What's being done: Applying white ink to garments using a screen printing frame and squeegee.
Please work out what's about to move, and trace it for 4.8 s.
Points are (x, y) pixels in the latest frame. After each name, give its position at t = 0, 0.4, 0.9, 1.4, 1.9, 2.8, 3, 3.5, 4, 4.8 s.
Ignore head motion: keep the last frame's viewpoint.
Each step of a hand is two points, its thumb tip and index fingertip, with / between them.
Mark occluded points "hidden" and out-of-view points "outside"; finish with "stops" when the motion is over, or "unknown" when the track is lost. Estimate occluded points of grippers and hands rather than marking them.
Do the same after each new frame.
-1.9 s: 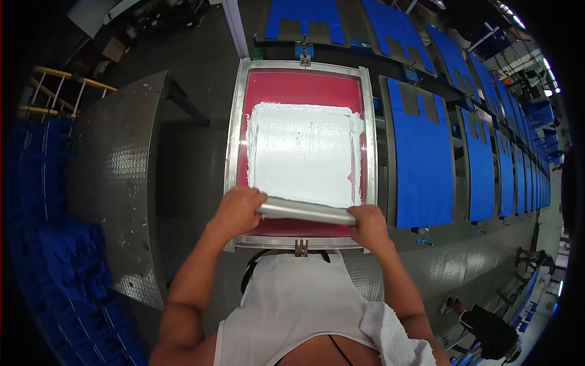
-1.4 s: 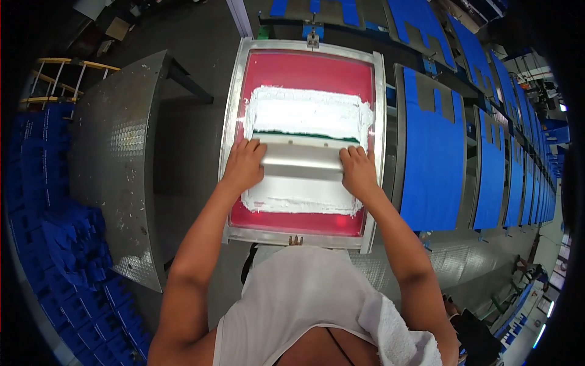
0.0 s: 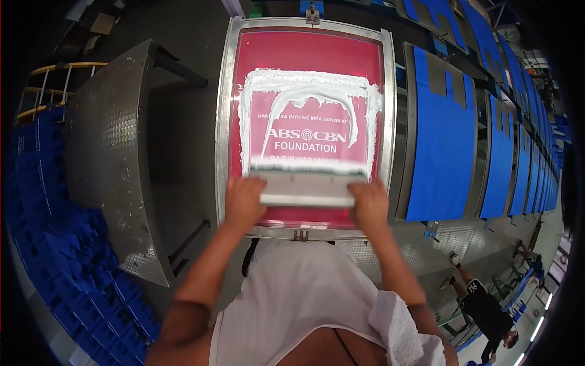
metal squeegee: (307, 188) (307, 145) (310, 111) (309, 66) (300, 66) (303, 190) (302, 173) (414, 188) (438, 190) (434, 183)
screen printing frame with red mesh: (306, 126) (306, 126) (306, 126) (306, 126) (299, 135) (302, 130) (304, 129) (400, 140) (434, 155) (430, 159)
left hand: (259, 200)/(264, 184) (251, 150)/(256, 136) (264, 112)/(264, 103) (284, 219)/(275, 221) (309, 248)/(305, 259) (283, 230)/(274, 232) (193, 174)/(189, 169) (323, 181)/(316, 167) (375, 188)/(364, 176) (373, 177)/(361, 166)
right hand: (358, 202)/(351, 188) (367, 160)/(359, 146) (362, 125)/(357, 113) (372, 76)/(360, 61) (345, 73)/(331, 58) (358, 196)/(362, 179) (355, 179)/(355, 165) (456, 200)/(458, 190) (470, 198)/(470, 189) (466, 193)/(465, 184)

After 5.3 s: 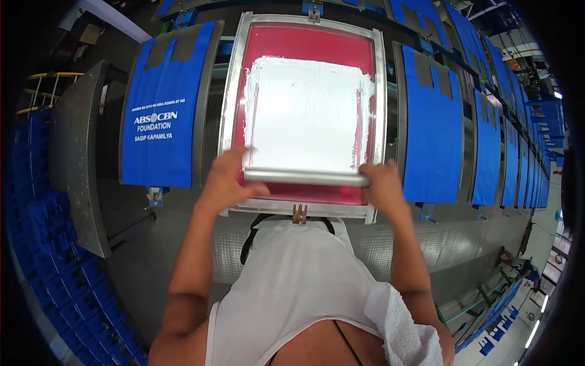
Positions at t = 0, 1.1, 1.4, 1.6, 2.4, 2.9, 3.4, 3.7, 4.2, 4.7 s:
metal squeegee: (306, 178) (303, 198) (306, 109) (309, 82) (307, 103) (307, 100) (304, 55) (297, 56) (286, 146) (296, 173)
left hand: (261, 179)/(252, 148) (259, 212)/(263, 194) (261, 117)/(265, 101) (271, 86)/(266, 76) (265, 107)/(260, 96) (265, 101)/(264, 95) (273, 162)/(264, 163) (302, 222)/(305, 228) (305, 221)/(302, 234) (295, 214)/(290, 229)
right hand: (367, 188)/(363, 171) (353, 212)/(344, 196) (353, 121)/(347, 110) (358, 94)/(352, 85) (359, 119)/(352, 108) (353, 114)/(347, 104) (361, 63)/(350, 53) (342, 59)/(328, 47) (341, 155)/(327, 139) (358, 182)/(357, 168)

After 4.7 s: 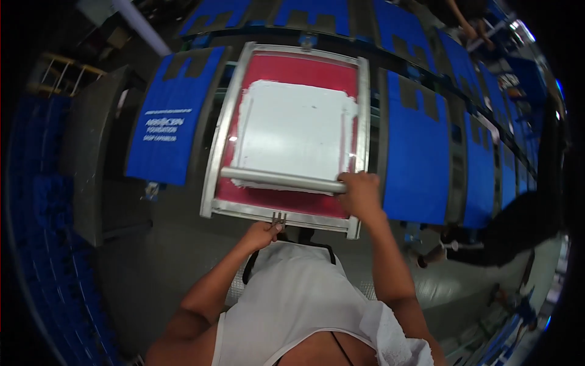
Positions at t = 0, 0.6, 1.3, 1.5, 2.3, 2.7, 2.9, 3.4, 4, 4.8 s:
metal squeegee: (284, 180) (305, 160) (414, 190) (415, 181) (409, 204) (421, 158) (410, 164) (412, 218) (414, 160) (412, 203)
screen printing frame with red mesh: (294, 134) (305, 137) (407, 164) (408, 158) stops
left hand: (281, 224)/(276, 239) (218, 154)/(216, 148) (354, 181)/(343, 174) (354, 174)/(340, 166) (386, 194)/(386, 174) (394, 153)/(397, 144) (381, 166)/(387, 152) (381, 227)/(386, 213) (388, 159)/(381, 149) (380, 203)/(382, 190)
right hand: (342, 195)/(341, 181) (355, 174)/(357, 169) (449, 201)/(449, 194) (449, 192)/(448, 185) (446, 215)/(445, 205) (446, 172)/(445, 165) (433, 175)/(431, 168) (440, 230)/(436, 218) (443, 173)/(437, 163) (442, 213)/(437, 204)

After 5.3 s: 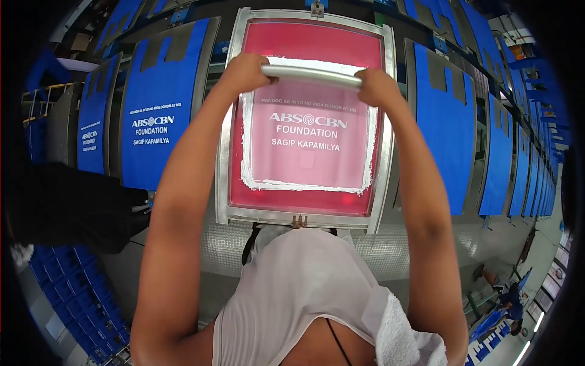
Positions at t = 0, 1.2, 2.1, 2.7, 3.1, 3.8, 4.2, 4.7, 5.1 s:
metal squeegee: (312, 76) (287, 146) (306, 158) (319, 164) (314, 154) (312, 158) (313, 187) (311, 97) (308, 201)
left hand: (274, 83)/(268, 69) (305, 232)/(301, 243) (214, 156)/(206, 152) (231, 157)/(226, 147) (227, 151)/(224, 142) (229, 150)/(225, 141) (248, 174)/(238, 152) (263, 111)/(266, 98) (261, 206)/(264, 191)
right hand: (366, 93)/(356, 82) (345, 157)/(329, 139) (361, 172)/(361, 160) (372, 180)/(375, 168) (370, 169)/(374, 156) (367, 176)/(370, 164) (370, 206)/(367, 190) (363, 118)/(357, 105) (361, 212)/(354, 197)

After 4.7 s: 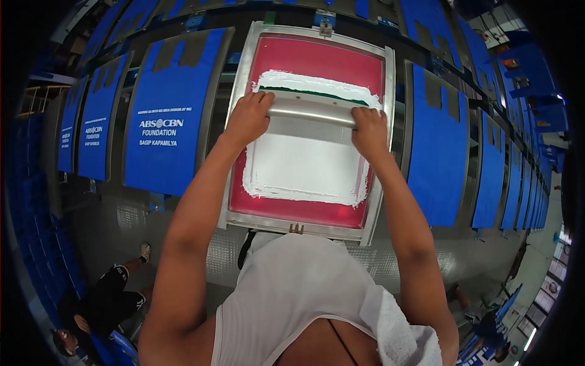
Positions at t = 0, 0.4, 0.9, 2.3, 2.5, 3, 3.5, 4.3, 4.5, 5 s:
metal squeegee: (313, 107) (306, 209) (312, 144) (310, 160) (318, 95) (312, 73) (308, 79) (303, 182) (308, 168) (396, 190)
screen printing frame with red mesh: (311, 129) (311, 129) (311, 129) (311, 129) (311, 129) (311, 129) (309, 133) (304, 129) (308, 130) (386, 146)
left hand: (265, 119)/(269, 105) (258, 213)/(262, 198) (267, 150)/(269, 136) (264, 163)/(267, 150) (278, 99)/(276, 86) (283, 219)/(277, 221) (307, 242)/(303, 253) (283, 224)/(274, 228) (215, 171)/(209, 167) (310, 178)/(301, 167)
right hand: (361, 130)/(355, 118) (358, 220)/(351, 206) (360, 159)/(353, 146) (358, 177)/(351, 163) (364, 113)/(357, 100) (370, 86)/(358, 72) (353, 96)/(341, 81) (358, 198)/(362, 185) (354, 181)/(356, 173) (437, 204)/(437, 194)

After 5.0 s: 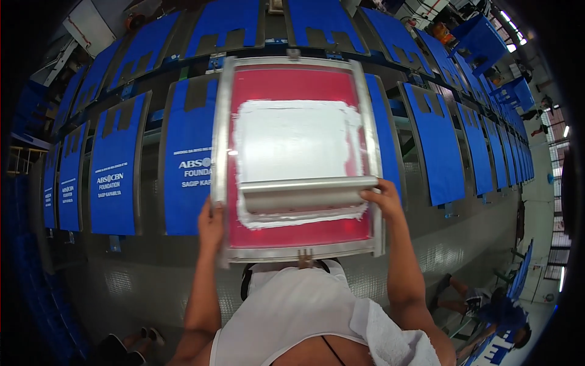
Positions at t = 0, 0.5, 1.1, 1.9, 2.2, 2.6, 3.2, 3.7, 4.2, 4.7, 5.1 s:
metal squeegee: (307, 195) (363, 184) (359, 185) (366, 160) (356, 166) (364, 217) (352, 130) (354, 158) (367, 222) (352, 116) (340, 110)
screen printing frame with red mesh: (296, 157) (346, 158) (344, 166) (345, 157) stops
left hand: (218, 204)/(213, 197) (289, 195)/(279, 189) (289, 193)/(276, 189) (328, 166)/(330, 153) (321, 179)/(325, 164) (329, 235)/(330, 219) (325, 140)/(317, 130) (320, 168)/(321, 155) (328, 231)/(333, 216) (327, 120)/(317, 110) (353, 249)/(342, 253)
right hand: (361, 196)/(360, 186) (406, 183)/(404, 174) (402, 182)/(400, 175) (402, 167)/(396, 155) (391, 169)/(385, 161) (403, 218)/(395, 208) (391, 139)/(382, 130) (392, 166)/(384, 157) (403, 217)/(395, 207) (387, 119)/(378, 110) (381, 112)/(372, 103)

